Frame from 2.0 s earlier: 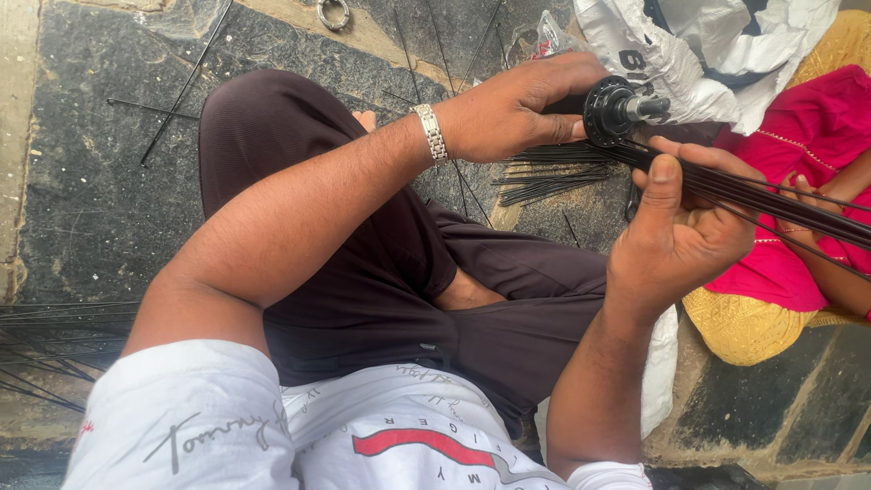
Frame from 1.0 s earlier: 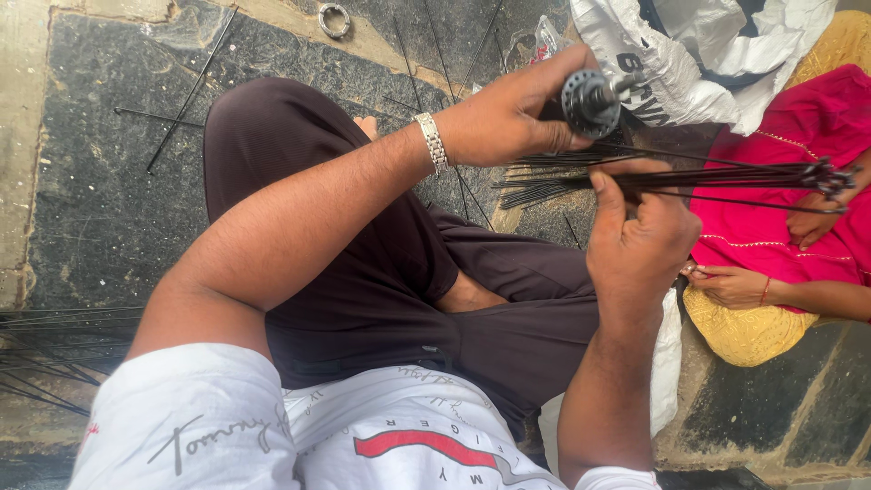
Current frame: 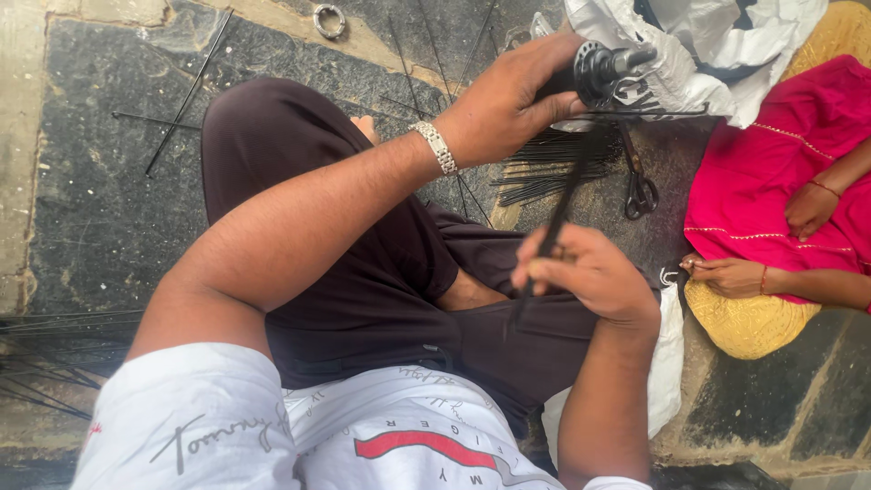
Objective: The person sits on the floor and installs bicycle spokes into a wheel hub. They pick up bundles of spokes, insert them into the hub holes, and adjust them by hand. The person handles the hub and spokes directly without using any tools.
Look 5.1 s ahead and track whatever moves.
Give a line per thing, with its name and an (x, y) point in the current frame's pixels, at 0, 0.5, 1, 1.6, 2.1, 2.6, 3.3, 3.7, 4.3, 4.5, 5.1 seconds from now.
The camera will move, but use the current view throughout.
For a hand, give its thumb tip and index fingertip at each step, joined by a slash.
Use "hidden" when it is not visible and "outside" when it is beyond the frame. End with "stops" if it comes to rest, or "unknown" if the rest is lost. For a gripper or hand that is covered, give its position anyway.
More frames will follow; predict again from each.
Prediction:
black bicycle wheel hub: (592, 72) (581, 48) (647, 86) (740, 130) (702, 103) (670, 71) (657, 31) (669, 81) (667, 109) (665, 99) (662, 118)
thick bundle of black spokes: (558, 218) (655, 188) (803, 265) (853, 281) (815, 225) (617, 219) (760, 254) (788, 253) (783, 190) (791, 223) (781, 219)
left hand: (580, 102)/(591, 52) (582, 82)/(591, 28) (625, 134)/(653, 78) (700, 173)/(731, 113) (662, 141)/(699, 88) (657, 120)/(666, 61) (630, 82)/(653, 7) (638, 125)/(668, 52) (636, 145)/(665, 87) (632, 140)/(665, 77) (633, 155)/(665, 102)
right hand: (533, 263)/(525, 256) (583, 202)/(588, 189) (782, 246)/(812, 248) (837, 247)/(865, 257) (726, 192)/(737, 191) (600, 251)/(605, 239) (686, 220)/(695, 220) (756, 217)/(752, 214) (703, 170)/(716, 157) (739, 173)/(744, 178) (742, 180)/(760, 180)

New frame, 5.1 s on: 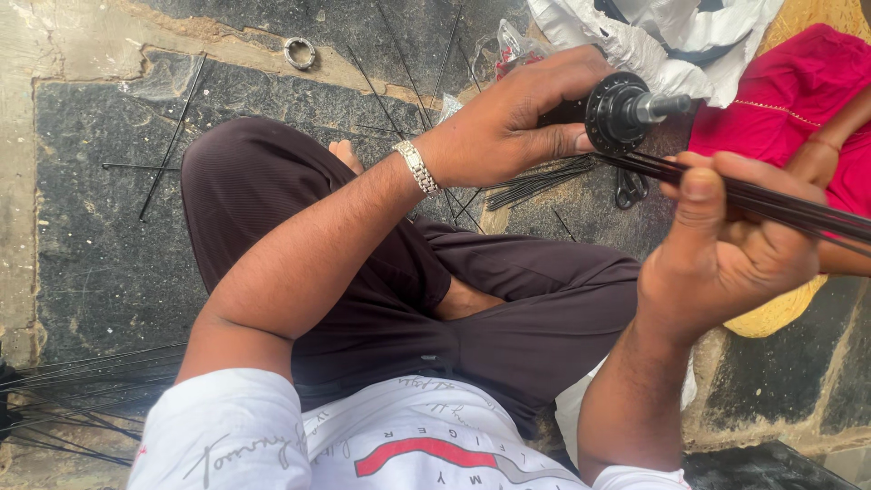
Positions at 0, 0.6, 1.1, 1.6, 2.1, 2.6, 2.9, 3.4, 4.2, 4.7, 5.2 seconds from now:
black bicycle wheel hub: (619, 112) (609, 56) (610, 98) (618, 115) (619, 82) (627, 113) (634, 118) (631, 125) (594, 38) (593, 70) (603, 81)
thick bundle of black spokes: (742, 195) (760, 202) (748, 179) (736, 161) (769, 207) (765, 197) (771, 206) (776, 180) (636, 212) (485, 267) (727, 263)
left hand: (597, 150)/(619, 96) (592, 99)/(601, 38) (593, 150)/(615, 68) (597, 162)/(620, 92) (594, 122)/(617, 59) (601, 147)/(623, 96) (609, 154)/(633, 99) (607, 156)/(630, 108) (596, 100)/(602, 26) (583, 122)/(596, 58) (577, 126)/(601, 63)
right hand: (699, 162)/(719, 159) (727, 167)/(746, 162) (684, 150)/(707, 143) (611, 145)/(627, 135) (780, 191)/(819, 181) (739, 173)/(761, 174) (728, 171)/(758, 166) (725, 152)/(745, 147) (560, 228)/(577, 216) (460, 288)/(456, 284) (700, 250)/(742, 242)

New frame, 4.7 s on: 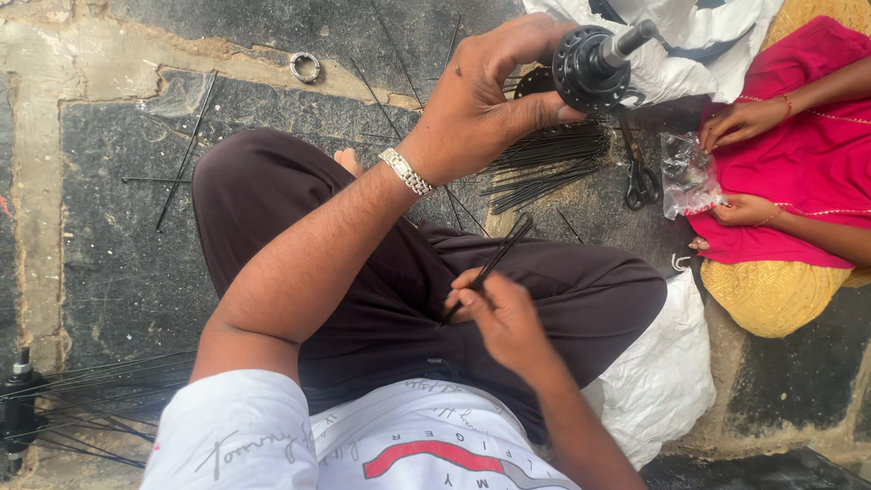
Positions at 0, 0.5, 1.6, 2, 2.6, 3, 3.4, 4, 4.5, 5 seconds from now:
black bicycle wheel hub: (589, 68) (599, 78) (609, 147) (606, 145) (608, 153) (608, 123) (590, 139) (589, 162) (583, 179) (586, 176)
thick bundle of black spokes: (490, 268) (734, 261) (771, 223) (783, 235) (775, 172) (721, 203) (740, 263) (770, 255) (757, 210) (740, 213)
left hand: (580, 121)/(592, 56) (575, 125)/(597, 60) (589, 177)/(621, 118) (589, 181)/(614, 120) (587, 182)/(614, 121) (591, 166)/(607, 100) (591, 179)/(585, 125) (588, 196)/(575, 142) (578, 202)/(576, 145) (588, 203)/(580, 144)
right hand: (465, 289)/(461, 285) (706, 248)/(750, 239) (814, 236)/outside (808, 235)/outside (689, 172)/(722, 157) (615, 240)/(628, 218) (679, 251)/(699, 243) (806, 262)/(866, 250) (718, 203)/(753, 192) (735, 197)/(744, 202)

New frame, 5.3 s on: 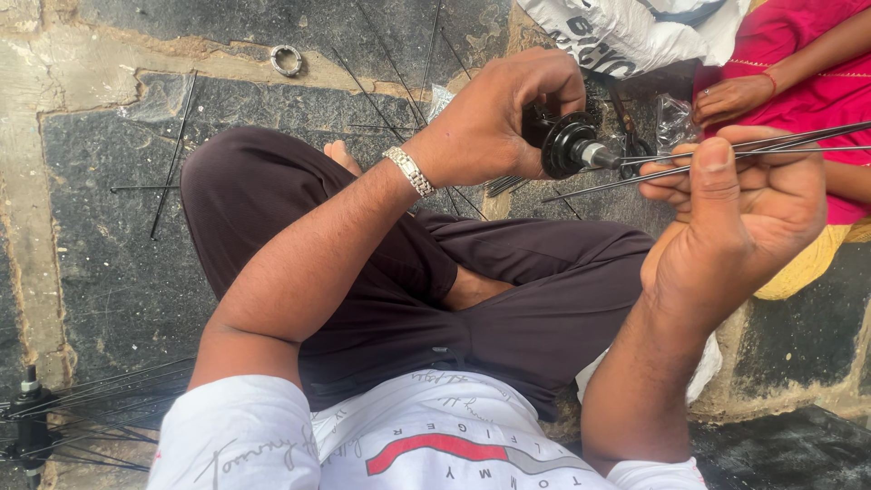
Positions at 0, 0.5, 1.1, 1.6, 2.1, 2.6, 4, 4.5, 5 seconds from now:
black bicycle wheel hub: (568, 146) (566, 148) (554, 158) (542, 164) (543, 153) (542, 159) (544, 163) (546, 169) (543, 173)
thick bundle of black spokes: (714, 158) (711, 157) (681, 120) (697, 140) (716, 197) (710, 184) (685, 179) (677, 179) (674, 173)
left hand: (573, 164)/(554, 117) (568, 175)/(546, 120) (547, 193)/(581, 144) (543, 213)/(557, 139) (545, 204)/(579, 137) (546, 212)/(568, 142) (544, 219)/(560, 157) (545, 222)/(574, 153) (535, 237)/(563, 157)
right hand: (719, 140)/(729, 147) (707, 142)/(724, 148) (588, 167)/(602, 144) (613, 179)/(636, 159) (722, 197)/(765, 170) (704, 175)/(747, 164) (668, 176)/(706, 170) (656, 171)/(694, 166) (627, 174)/(655, 157)

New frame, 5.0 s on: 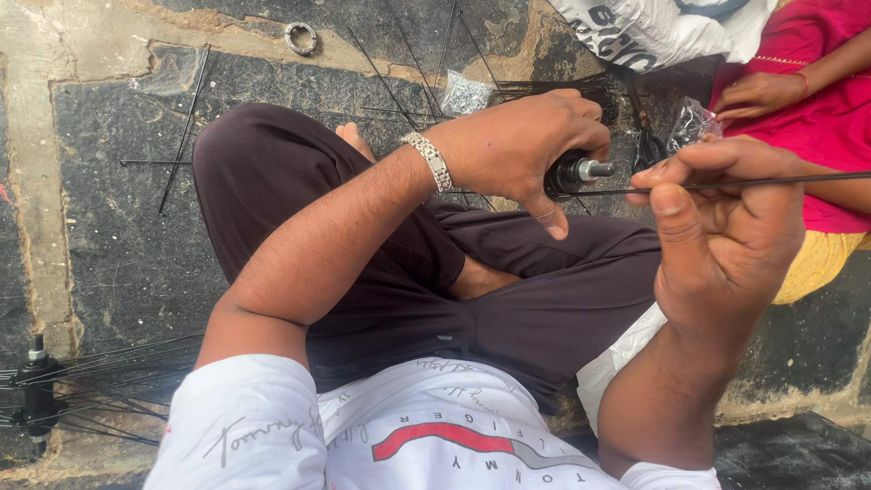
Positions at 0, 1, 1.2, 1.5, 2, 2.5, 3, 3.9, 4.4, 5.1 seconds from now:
black bicycle wheel hub: (569, 173) (589, 126) (610, 119) (620, 122) (595, 116) (552, 116) (554, 115) (569, 109) (574, 114) (560, 120)
small bunch of black spokes: hidden hidden hidden hidden hidden (561, 179) (553, 184) (764, 212) (754, 198) (732, 234)
left hand: (555, 240)/(591, 158) (587, 202)/(606, 103) (574, 189)/(633, 80) (597, 143)/(638, 67) (598, 197)/(624, 86) (586, 176)/(581, 105) (569, 209)/(567, 93) (581, 199)/(590, 75) (581, 204)/(597, 79) (556, 215)/(573, 96)
right hand: (662, 182)/(695, 165) (597, 169)/(631, 120) (618, 141)/(634, 112) (661, 136)/(645, 111) (654, 114)/(653, 88) (577, 163)/(589, 173) (566, 180)/(560, 187) (849, 255)/(839, 244) (849, 248)/(834, 234) (835, 256)/(816, 240)

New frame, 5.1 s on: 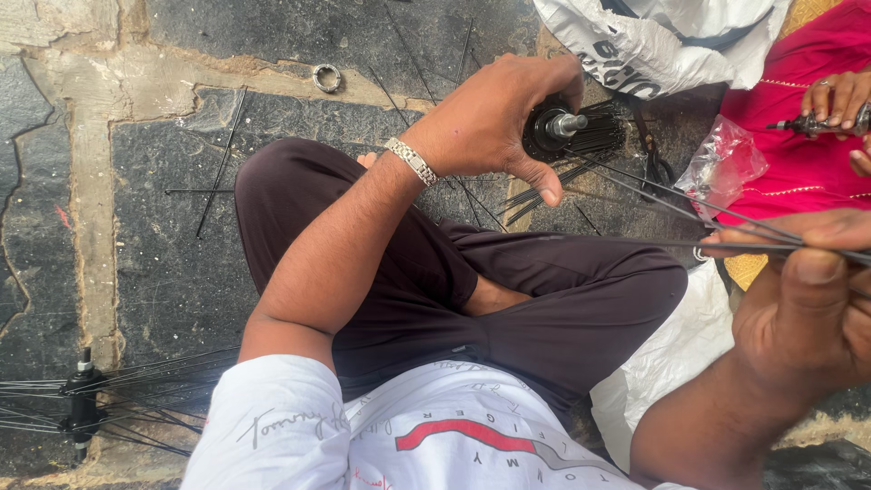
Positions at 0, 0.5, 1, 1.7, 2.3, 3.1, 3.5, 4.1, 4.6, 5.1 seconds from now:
black bicycle wheel hub: (553, 129) (560, 139) (559, 140) (567, 153) (571, 152) (573, 164) (570, 166) (570, 169) (569, 172) (554, 139)
small bunch of black spokes: (721, 229) (720, 209) (723, 201) (695, 152) (719, 227) (712, 234) (714, 208) (730, 201) (779, 183) hidden
left hand: (552, 217)/(564, 108) (561, 220)/(571, 110) (560, 222)/(574, 117) (566, 230)/(581, 126) (571, 237)/(587, 120) (565, 246)/(585, 140) (564, 250)/(581, 147) (560, 259)/(584, 149) (562, 254)/(581, 147) (561, 225)/(558, 120)
right hand: (822, 245)/(804, 231) (825, 236)/(805, 219) (823, 227)/(801, 212) (670, 153)/(675, 136) (814, 281)/(808, 268) (808, 273)/(790, 258) (798, 245)/(775, 233) (783, 223)/(752, 214) (848, 253)/(812, 240) (561, 184)/(557, 174)

